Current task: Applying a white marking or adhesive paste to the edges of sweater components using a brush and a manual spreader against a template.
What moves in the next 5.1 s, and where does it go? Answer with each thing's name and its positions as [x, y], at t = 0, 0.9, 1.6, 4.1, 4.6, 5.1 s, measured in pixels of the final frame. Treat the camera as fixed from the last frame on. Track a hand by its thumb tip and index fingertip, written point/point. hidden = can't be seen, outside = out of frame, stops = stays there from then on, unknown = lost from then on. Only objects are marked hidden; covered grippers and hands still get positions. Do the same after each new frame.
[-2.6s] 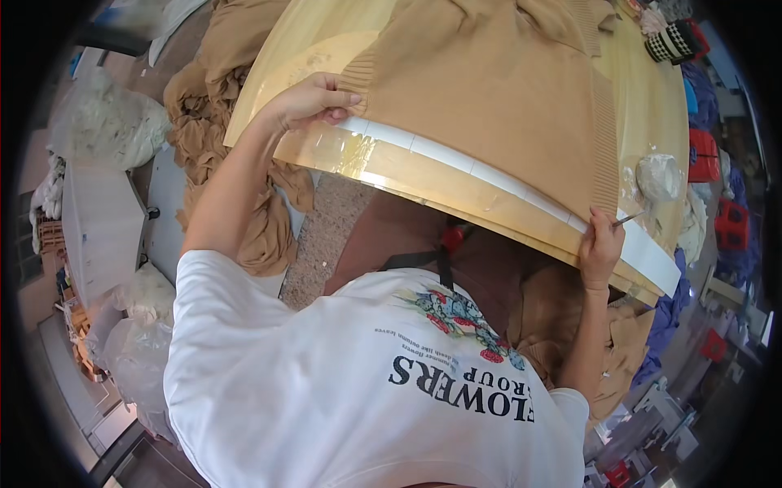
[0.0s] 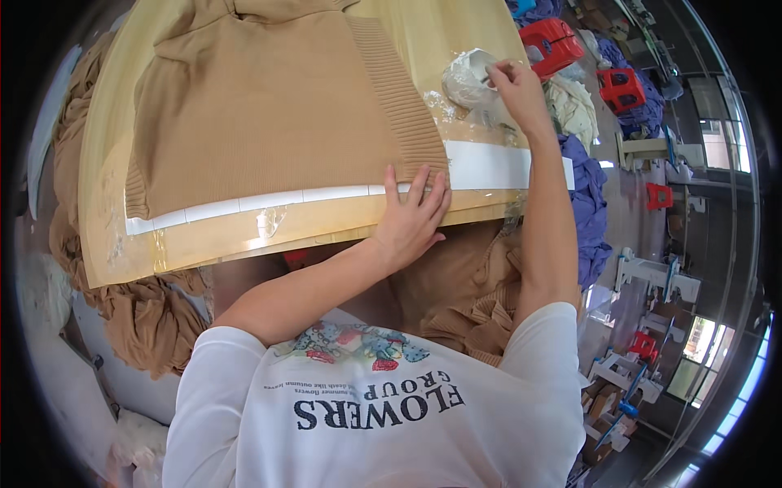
tan knit sweater: [275, 110] [275, 110] [275, 110] [100, 331] hidden hidden
thin marking brush: [492, 77] [467, 172] [381, 169] hidden hidden hidden
bundle of tan knit sweaters: hidden hidden hidden [537, 402] [537, 402] [512, 349]
left hand: [440, 236]/[448, 193] [439, 230]/[449, 188] [428, 210]/[439, 181] [159, 236]/[171, 243] [223, 288]/[220, 283] [445, 346]/[442, 340]
right hand: [498, 67]/[497, 69] [471, 169]/[476, 166] [374, 164]/[384, 160] [472, 352]/[516, 321] [616, 339]/[628, 339] [529, 370]/[562, 362]

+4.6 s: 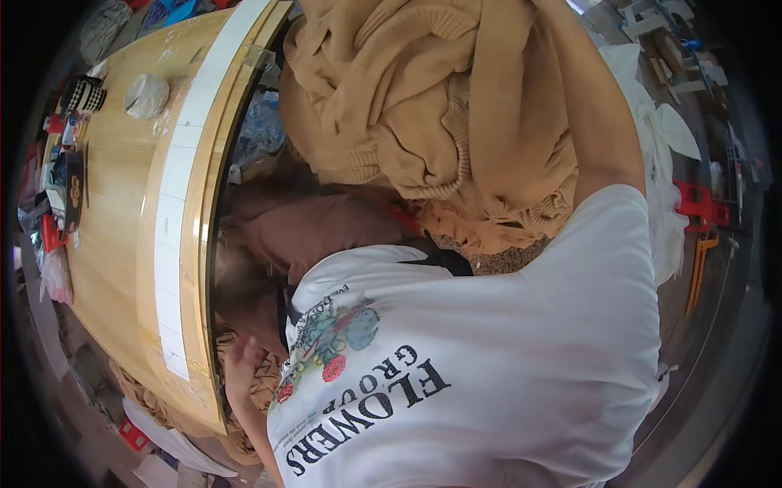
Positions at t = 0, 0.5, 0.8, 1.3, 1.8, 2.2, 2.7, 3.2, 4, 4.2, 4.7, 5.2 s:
bundle of tan knit sweaters: [415, 85] [410, 89] [416, 90] [383, 100] [383, 108] [418, 66] outside outside [371, 35] [354, 46] [74, 393] [254, 268]
left hand: [254, 341]/[258, 339] [416, 163]/[420, 161] [399, 172]/[409, 153] [322, 144]/[369, 135] [347, 145]/[370, 137] outside outside [300, 21]/[328, 22] [273, 18]/[342, 16] [295, 26]/[323, 18] [50, 246]/[63, 184] [269, 355]/[259, 347]
right hand: outside [487, 74]/[491, 25] [429, 46]/[413, 25] [436, 176]/[423, 152] [437, 187]/[418, 165] [436, 36]/outside outside outside [358, 9]/outside [327, 72]/[303, 44] [213, 427]/[75, 411] [280, 403]/[271, 400]

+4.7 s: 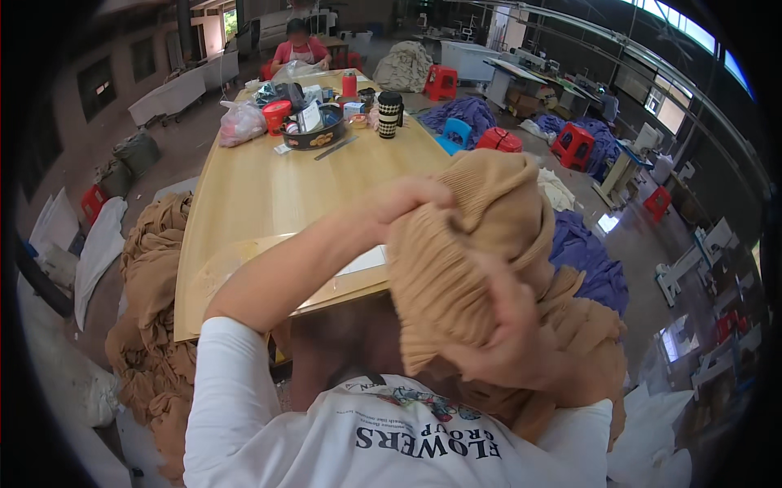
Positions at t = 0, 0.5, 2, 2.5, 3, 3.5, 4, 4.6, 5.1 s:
bundle of tan knit sweaters: [477, 256] [374, 333] [360, 350] [292, 377] [292, 377] [292, 377] [292, 377] [292, 377] hidden
tan knit sweater: hidden hidden [333, 331] [306, 331] [318, 324] [310, 338] [302, 312] [310, 325] [298, 288]
left hand: [444, 205]/[464, 206] [285, 373]/[283, 362] [296, 340]/[328, 311] [293, 290]/[300, 290] [279, 279]/[282, 278] [307, 301]/[289, 262] [297, 282]/[306, 279] [185, 318]/[191, 317] [240, 285]/[243, 286]
right hand: [436, 333]/[455, 248] [277, 394]/[272, 384] [285, 404]/[254, 384] [331, 376]/[326, 368] [338, 376]/[317, 355] [336, 268]/[328, 260] [369, 291]/[355, 279] [448, 255]/[435, 244] [429, 235]/[432, 242]

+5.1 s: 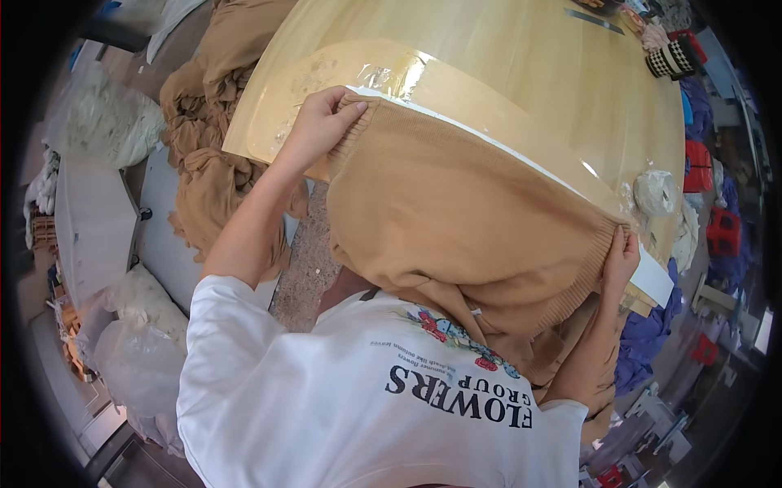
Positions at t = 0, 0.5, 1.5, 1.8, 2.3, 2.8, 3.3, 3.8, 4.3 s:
thin marking brush: hidden hidden [680, 204] [680, 204] [675, 195] [671, 188] [671, 203] [683, 249] [643, 261]
tan knit sweater: [464, 220] [469, 224] [499, 221] [472, 209] stops
left hand: [364, 105]/[367, 105] [364, 111]/[357, 108] [588, 264]/[608, 242] [578, 274]/[592, 244] [581, 269]/[601, 244] unknown
right hand: [619, 229]/[613, 235] [610, 231]/[609, 244] [609, 235]/[609, 241] [596, 237]/[597, 242] [650, 184]/[655, 179] [660, 182]/[657, 184] [662, 188]/[656, 193] [689, 248]/[680, 242] [628, 255]/[631, 254]

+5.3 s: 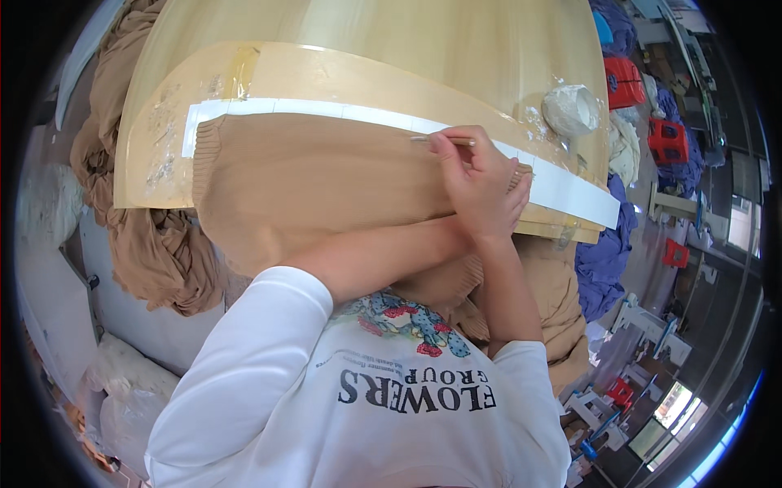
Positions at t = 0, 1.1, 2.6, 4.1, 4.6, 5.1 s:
thin marking brush: [442, 140] [300, 99] hidden hidden [543, 167] [545, 174]
tan knit sweater: [342, 189] [342, 189] [465, 48] hidden [357, 58] [373, 73]
left hand: [503, 210]/[524, 183] [515, 214]/[527, 183] [157, 57]/outside unknown
right hand: [437, 140]/[444, 139] [277, 109]/[286, 98] unknown

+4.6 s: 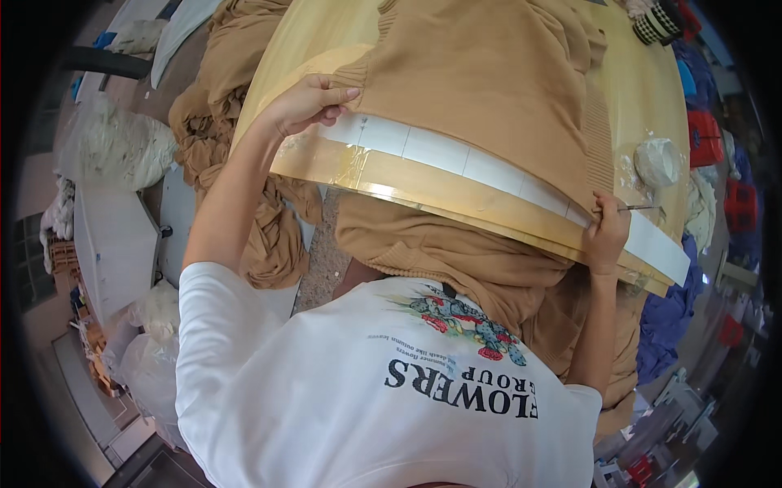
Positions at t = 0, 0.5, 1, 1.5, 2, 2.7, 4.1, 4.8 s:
thin marking brush: [631, 207] [633, 215] [631, 188] [677, 227] [691, 229] [670, 156] [597, 207] [523, 156]
tan knit sweater: [483, 85] [496, 102] [493, 113] [492, 111] [492, 102] [486, 105] stops
left hand: [360, 89]/[350, 101] [359, 116]/[351, 114] [584, 232]/[590, 229] [590, 227]/[604, 226] [595, 248]/[608, 228] [589, 269]/[612, 241] [597, 260]/[614, 237] [606, 276]/[623, 246]
right hand: [605, 218]/[600, 194] [603, 228]/[600, 199] [620, 220]/[612, 210] [683, 234]/[673, 212] [710, 252]/[705, 217] [674, 154]/[673, 154] [597, 208]/[600, 205] [515, 155]/[525, 153]

